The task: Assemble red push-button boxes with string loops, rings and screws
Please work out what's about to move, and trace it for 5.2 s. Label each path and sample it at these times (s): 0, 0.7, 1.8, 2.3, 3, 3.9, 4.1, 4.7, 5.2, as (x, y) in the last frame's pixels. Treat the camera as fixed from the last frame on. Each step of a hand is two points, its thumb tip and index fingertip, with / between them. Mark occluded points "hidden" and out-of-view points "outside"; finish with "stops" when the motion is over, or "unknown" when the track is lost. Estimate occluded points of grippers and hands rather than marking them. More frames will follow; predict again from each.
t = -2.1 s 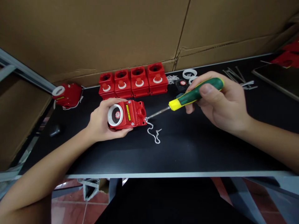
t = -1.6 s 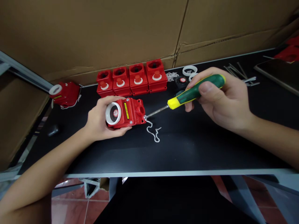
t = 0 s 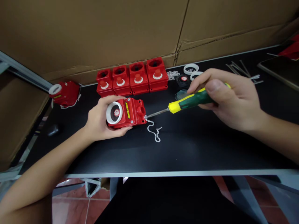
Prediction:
right hand: (205, 83)/(191, 97) (215, 74)/(186, 92) (201, 80)/(186, 92) (198, 100)/(191, 86) (190, 96)/(188, 87) (192, 97)/(191, 86) (191, 98)/(191, 86) (198, 100)/(189, 84) (186, 89)/(185, 87)

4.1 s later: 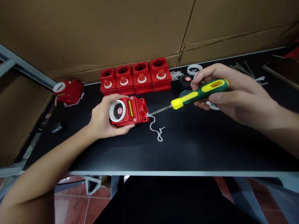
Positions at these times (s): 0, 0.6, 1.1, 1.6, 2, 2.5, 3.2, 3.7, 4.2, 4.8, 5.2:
green and yellow screwdriver: (180, 102) (180, 101) (181, 102) (180, 102) (181, 101) (181, 101) (176, 110) (178, 111) (172, 112) (166, 114) (166, 114)
small silver screw: (148, 114) (148, 114) (149, 114) (148, 113) (149, 113) (148, 113) (144, 121) (141, 129) (147, 135) (155, 143) (156, 144)
left hand: (132, 125)/(124, 98) (131, 123)/(123, 97) (131, 124)/(123, 97) (131, 125)/(123, 96) (132, 125)/(123, 97) (131, 123)/(125, 95) (137, 131)/(148, 129) (138, 133)/(138, 133) (141, 139)/(143, 138) (151, 148)/(154, 144) (152, 148)/(156, 146)
right hand: (196, 98)/(195, 86) (202, 100)/(193, 84) (191, 89)/(189, 87) (193, 89)/(189, 83) (197, 93)/(190, 85) (198, 102)/(190, 92) (193, 106)/(185, 102) (197, 106)/(186, 101) unknown

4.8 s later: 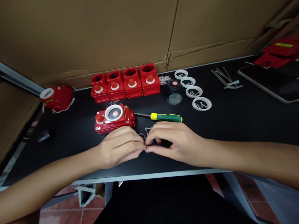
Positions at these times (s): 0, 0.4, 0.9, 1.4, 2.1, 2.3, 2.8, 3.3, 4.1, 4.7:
red push-button box with white ring: (114, 119) (114, 119) (114, 119) (114, 119) (114, 119) (114, 119) (114, 119) (115, 119) (134, 127) (134, 129)
green and yellow screwdriver: (157, 116) (157, 116) (157, 116) (157, 116) (157, 116) (157, 116) (157, 116) (157, 116) (160, 81) (159, 83)
white string loop: (145, 135) (145, 135) (146, 137) (145, 137) (146, 144) (148, 112) (166, 65) hidden hidden hidden
small silver screw: (146, 147) (147, 147) (177, 130) (203, 116) stops
left hand: (143, 151)/(145, 147) (144, 152)/(148, 149) (140, 147)/(144, 146) (139, 143)/(140, 144) (110, 132)/(117, 138) (93, 115)/(100, 118) (103, 113)/(100, 105) (115, 130)/(113, 109) (135, 139)/(134, 115) (133, 143)/(137, 116)
right hand: (146, 151)/(146, 147) (150, 150)/(149, 149) (191, 113)/(200, 118) (203, 107)/(215, 104) (152, 143)/(151, 145) (156, 102)/(158, 105) (167, 48)/(169, 51) (165, 99)/(173, 96) (150, 49)/(159, 47) (137, 54)/(162, 89)

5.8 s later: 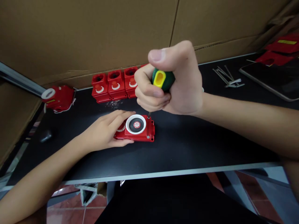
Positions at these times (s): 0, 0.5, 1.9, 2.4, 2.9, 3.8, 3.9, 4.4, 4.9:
green and yellow screwdriver: (160, 86) (153, 98) (151, 104) (154, 109) (154, 112) (156, 108) (157, 106) (156, 107) (155, 106)
left hand: (134, 141)/(136, 116) (133, 141)/(136, 115) (132, 144)/(135, 117) (132, 146)/(138, 119) stops
right hand: (135, 58)/(163, 95) (131, 50)/(150, 92) (142, 89)/(146, 90) (144, 95)/(148, 88) (138, 97)/(150, 85) (135, 90)/(153, 70) (137, 83)/(166, 72) (146, 90)/(170, 81) (149, 103)/(157, 91)

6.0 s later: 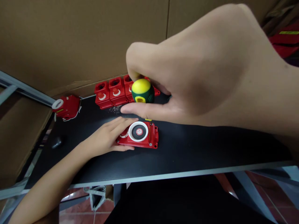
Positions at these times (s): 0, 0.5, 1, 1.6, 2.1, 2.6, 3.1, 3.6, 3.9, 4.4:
green and yellow screwdriver: (145, 101) (149, 109) (146, 109) (150, 109) (148, 111) (144, 108) (148, 109) (151, 108) (147, 109) (148, 110)
right hand: (122, 106)/(143, 83) (128, 103)/(144, 89) (131, 104)/(132, 94) (132, 95)/(132, 91) (127, 102)/(140, 90) (143, 87)/(125, 99) (138, 97)/(133, 92) (131, 82)/(145, 75) (131, 97)/(126, 92) (130, 95)/(137, 84)

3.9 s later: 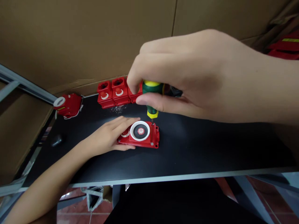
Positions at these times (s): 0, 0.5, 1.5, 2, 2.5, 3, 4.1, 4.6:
green and yellow screwdriver: (153, 110) (153, 111) (151, 112) (154, 102) (154, 103) (154, 105) (149, 111) (151, 115)
right hand: (137, 97)/(132, 92) (136, 95)/(142, 85) (149, 98)/(128, 104) (127, 105)/(147, 79) (139, 100)/(158, 87) (146, 117)/(159, 103) (150, 103)/(141, 104) (137, 99)/(136, 98)

